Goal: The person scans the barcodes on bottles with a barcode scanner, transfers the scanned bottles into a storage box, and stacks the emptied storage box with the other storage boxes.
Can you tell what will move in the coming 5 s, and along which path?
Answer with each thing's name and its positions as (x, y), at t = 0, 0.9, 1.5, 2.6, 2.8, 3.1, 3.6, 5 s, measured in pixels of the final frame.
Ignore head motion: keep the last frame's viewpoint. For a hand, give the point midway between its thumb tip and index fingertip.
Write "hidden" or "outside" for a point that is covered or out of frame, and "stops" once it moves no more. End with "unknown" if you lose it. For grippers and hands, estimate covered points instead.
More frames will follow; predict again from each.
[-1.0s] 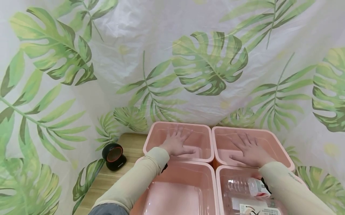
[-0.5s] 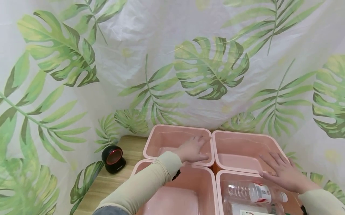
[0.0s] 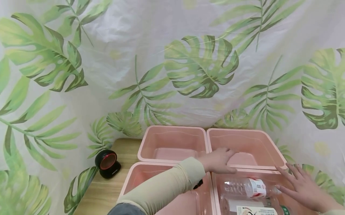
clear water bottle with red and white label: (250, 187) (256, 188) (255, 189) (234, 140) (224, 132) (203, 128) (185, 128) (111, 155)
left hand: (229, 160) (243, 190) (241, 186) (221, 143) (210, 133) (193, 125) (174, 126) (105, 155)
right hand: (268, 171) (278, 189) (277, 189) (272, 198) (273, 198) (272, 199) (272, 200) (271, 202)

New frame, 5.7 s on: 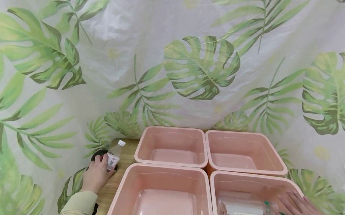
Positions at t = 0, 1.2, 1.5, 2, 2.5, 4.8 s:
clear water bottle with red and white label: (112, 161) (113, 161) (118, 157) (119, 146) (136, 133) (179, 154)
left hand: (107, 162) (107, 160) (112, 156) (113, 141) (124, 132) unknown

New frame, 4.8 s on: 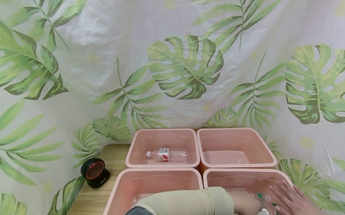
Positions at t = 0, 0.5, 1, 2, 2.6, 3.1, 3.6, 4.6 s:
clear water bottle with red and white label: hidden hidden (257, 192) (199, 143) (149, 136) (107, 144) (99, 161) (104, 173)

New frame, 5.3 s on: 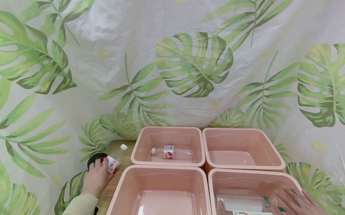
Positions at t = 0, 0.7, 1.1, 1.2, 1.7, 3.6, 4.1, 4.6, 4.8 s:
clear water bottle with red and white label: (109, 166) (115, 134) (135, 140) (139, 141) (156, 146) hidden hidden hidden hidden
clear tea bottle with green neck band and illustrated label: (251, 211) (251, 211) (251, 211) (251, 211) (251, 211) hidden hidden (252, 206) (248, 189)
left hand: (105, 166) (109, 135) (126, 139) (130, 140) (147, 145) unknown
right hand: (268, 206) (268, 204) (267, 203) (268, 204) (267, 202) (267, 200) (267, 201) (268, 198) (270, 196)

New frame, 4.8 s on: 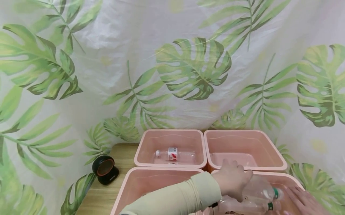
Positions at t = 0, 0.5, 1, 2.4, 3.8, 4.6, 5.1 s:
clear tea bottle with green neck band and illustrated label: (249, 189) (247, 154) (205, 143) (113, 139) (101, 161) (103, 161) (104, 157)
left hand: (237, 188) (223, 154) (197, 133) (103, 133) (92, 155) (93, 154) (95, 151)

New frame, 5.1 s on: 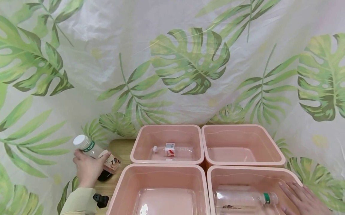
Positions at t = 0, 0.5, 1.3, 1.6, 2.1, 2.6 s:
clear tea bottle with green neck band and illustrated label: (99, 155) (96, 157) (119, 130) (143, 130) (171, 134) (202, 143)
left hand: (89, 150) (86, 150) (106, 127) (126, 128) (154, 130) (180, 138)

